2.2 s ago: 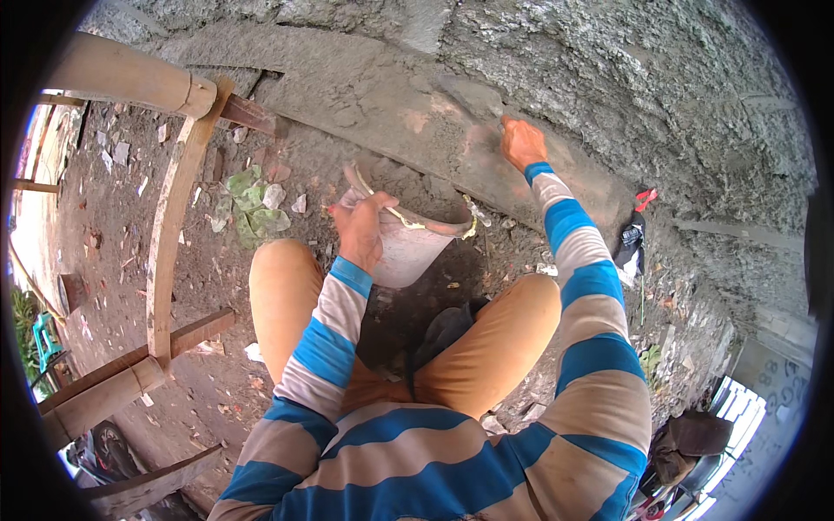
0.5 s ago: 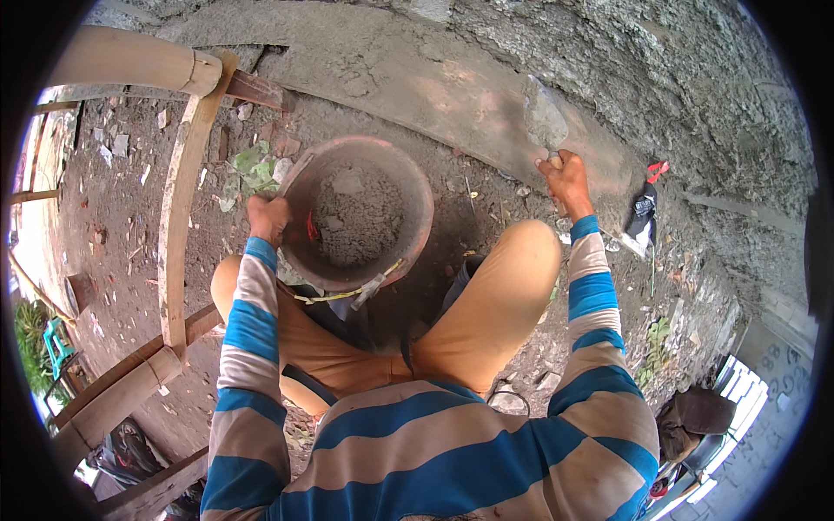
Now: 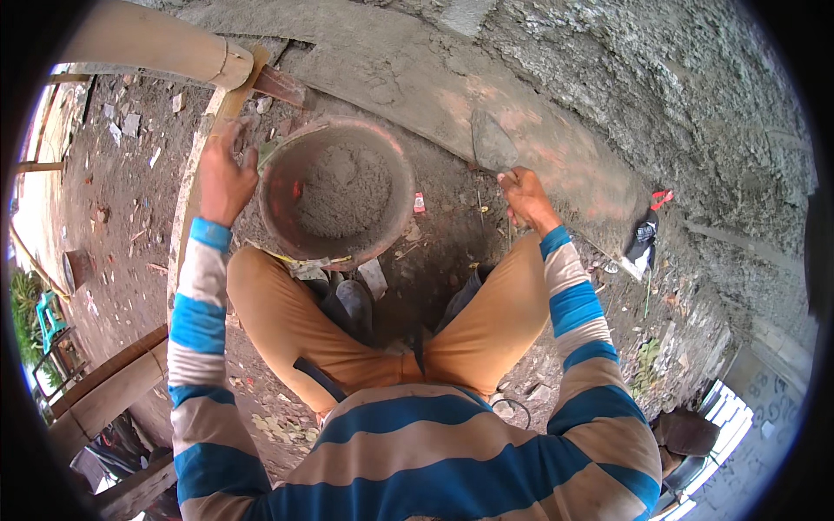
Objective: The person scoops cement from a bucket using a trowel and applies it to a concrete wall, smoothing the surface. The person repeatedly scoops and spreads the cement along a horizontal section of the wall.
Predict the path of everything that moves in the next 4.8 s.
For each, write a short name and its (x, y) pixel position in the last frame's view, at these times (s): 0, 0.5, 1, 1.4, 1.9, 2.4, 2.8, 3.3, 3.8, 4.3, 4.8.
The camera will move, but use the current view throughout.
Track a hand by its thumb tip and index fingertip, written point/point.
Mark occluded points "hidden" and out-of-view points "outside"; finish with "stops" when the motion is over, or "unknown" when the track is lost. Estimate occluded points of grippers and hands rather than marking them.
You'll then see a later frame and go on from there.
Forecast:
metal trowel with wooden handle: (494, 148) (422, 113) (451, 112) (511, 90) (504, 73) (456, 68) (447, 96) (428, 90) (406, 75) (439, 98) (511, 105)
left hand: (252, 145)/(246, 118) (217, 173)/(187, 160) (214, 172)/(184, 158) (215, 171)/(187, 160) (216, 171)/(189, 159) (216, 169)/(189, 158) (212, 181)/(185, 170) (216, 172)/(191, 167) (220, 168)/(194, 162) (217, 172)/(192, 164) (212, 175)/(184, 164)
right hand: (498, 176)/(505, 186) (418, 127)/(424, 142) (440, 141)/(450, 141) (506, 120)/(516, 120) (506, 107)/(508, 106) (464, 102)/(466, 99) (447, 131)/(453, 142) (422, 105)/(426, 109) (398, 79)/(403, 81) (439, 138)/(446, 141) (493, 132)/(501, 135)

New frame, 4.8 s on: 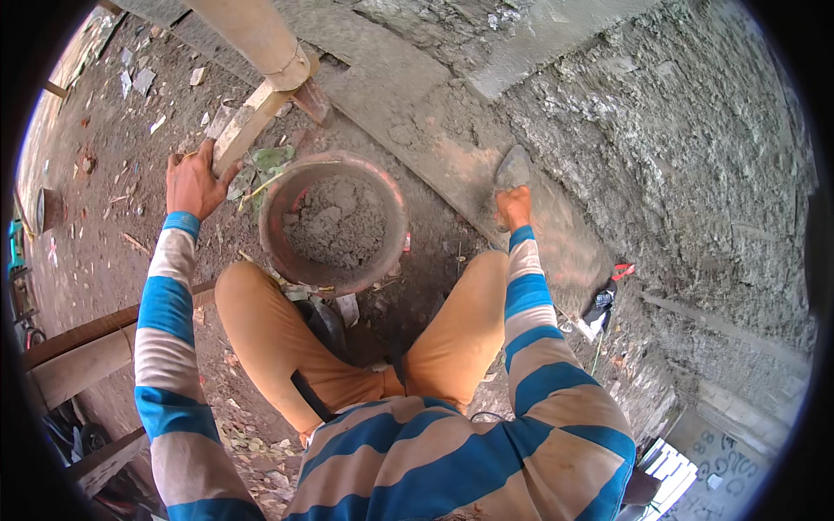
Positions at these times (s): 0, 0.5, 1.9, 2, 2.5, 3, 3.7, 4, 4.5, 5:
metal trowel with wooden handle: (513, 172) (458, 127) (488, 140) (501, 136) (477, 119) (473, 126) (449, 124) (447, 119) (461, 137) (456, 159)
right hand: (492, 193)/(497, 197) (441, 139)/(447, 142) (479, 164)/(482, 167) (485, 166)/(491, 168) (484, 153)/(484, 151) (482, 165)/(485, 158) (440, 120)/(441, 128) (442, 122)/(441, 130) (459, 156)/(459, 165) (460, 211)/(468, 204)

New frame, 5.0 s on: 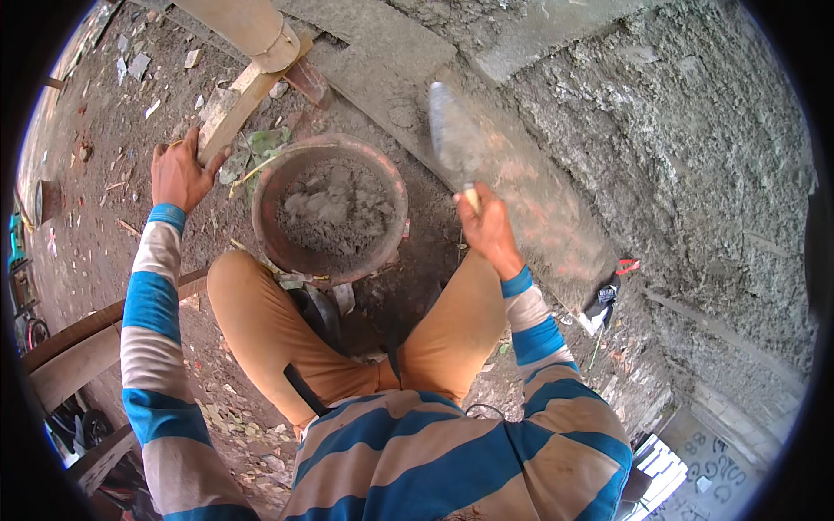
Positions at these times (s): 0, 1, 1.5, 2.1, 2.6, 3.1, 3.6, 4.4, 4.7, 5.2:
metal trowel with wooden handle: (456, 143) (434, 120) (406, 116) (436, 161) (416, 108) (385, 108) (405, 128) (455, 118) (448, 122) (479, 124)
right hand: (459, 199)/(468, 191) (410, 135)/(413, 144) (395, 118)/(396, 124) (436, 197)/(443, 209) (422, 136)/(430, 145) (399, 123)/(401, 145) (427, 141)/(429, 166) (466, 132)/(459, 150) (457, 135)/(446, 149) (483, 135)/(472, 149)

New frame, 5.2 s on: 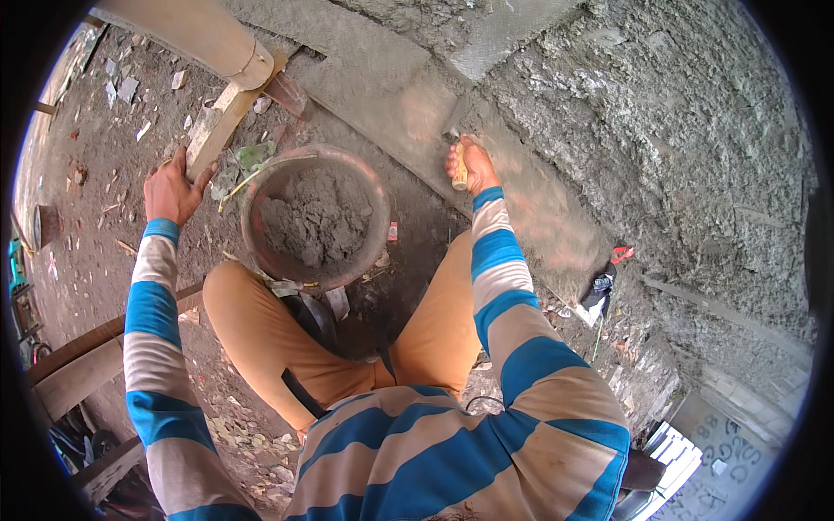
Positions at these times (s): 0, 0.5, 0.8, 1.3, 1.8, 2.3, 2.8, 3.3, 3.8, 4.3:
metal trowel with wooden handle: (456, 122) (473, 137) (478, 116) (466, 122) (437, 133) (406, 123) (458, 125) (452, 126) (390, 120) (401, 106)
right hand: (462, 133)/(452, 148) (493, 156)/(502, 161) (493, 125)/(503, 125) (491, 144)/(507, 147) (464, 154)/(478, 164) (440, 140)/(456, 144) (484, 136)/(496, 142) (479, 148)/(495, 143) (426, 133)/(447, 144) (430, 114)/(449, 124)

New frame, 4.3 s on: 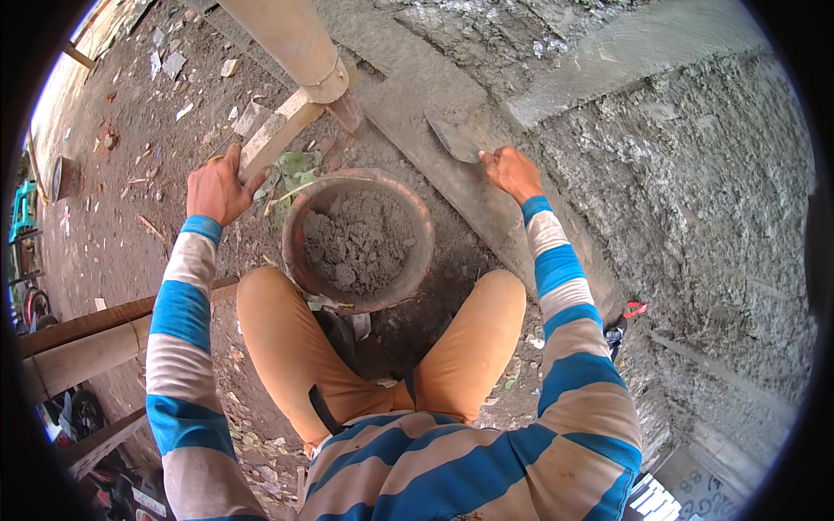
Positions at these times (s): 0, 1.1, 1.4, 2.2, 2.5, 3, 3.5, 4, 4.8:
metal trowel with wooden handle: (456, 142) (463, 117) (458, 111) (407, 200) (506, 123) (491, 125) (489, 114) (459, 107) (483, 115)
right hand: (484, 156)/(498, 168) (478, 115)/(495, 122) (472, 117)/(488, 126) (446, 219)/(471, 213) (510, 163)/(525, 161) (489, 142)/(492, 145) (483, 128)/(485, 131) (459, 119)/(461, 123) (491, 136)/(493, 127)

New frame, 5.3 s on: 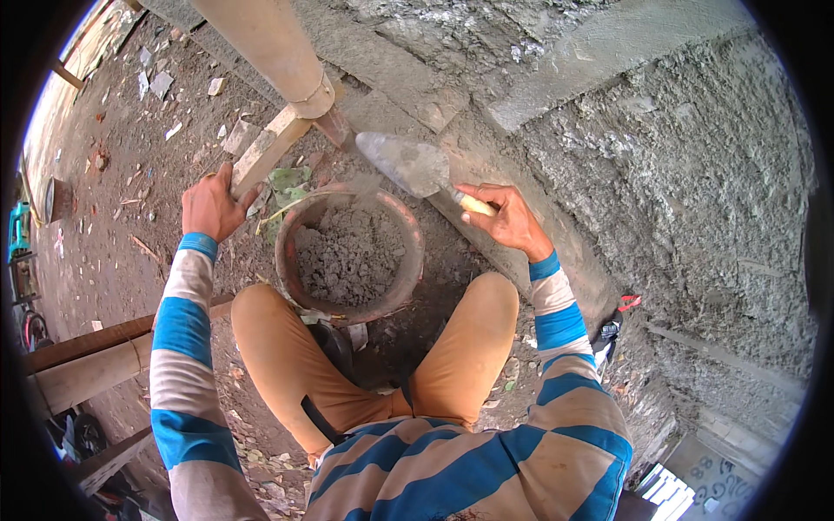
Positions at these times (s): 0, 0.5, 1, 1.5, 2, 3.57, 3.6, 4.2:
metal trowel with wooden handle: (416, 169) (464, 98) (436, 96) (441, 92) (405, 169) (423, 81) (427, 84) (451, 97)
right hand: (467, 215)/(461, 192) (466, 121)/(475, 117) (436, 104)/(437, 109) (441, 112)/(444, 110) (458, 212)/(453, 182) (433, 110)/(439, 101) (436, 115)/(442, 105) (458, 127)/(465, 123)

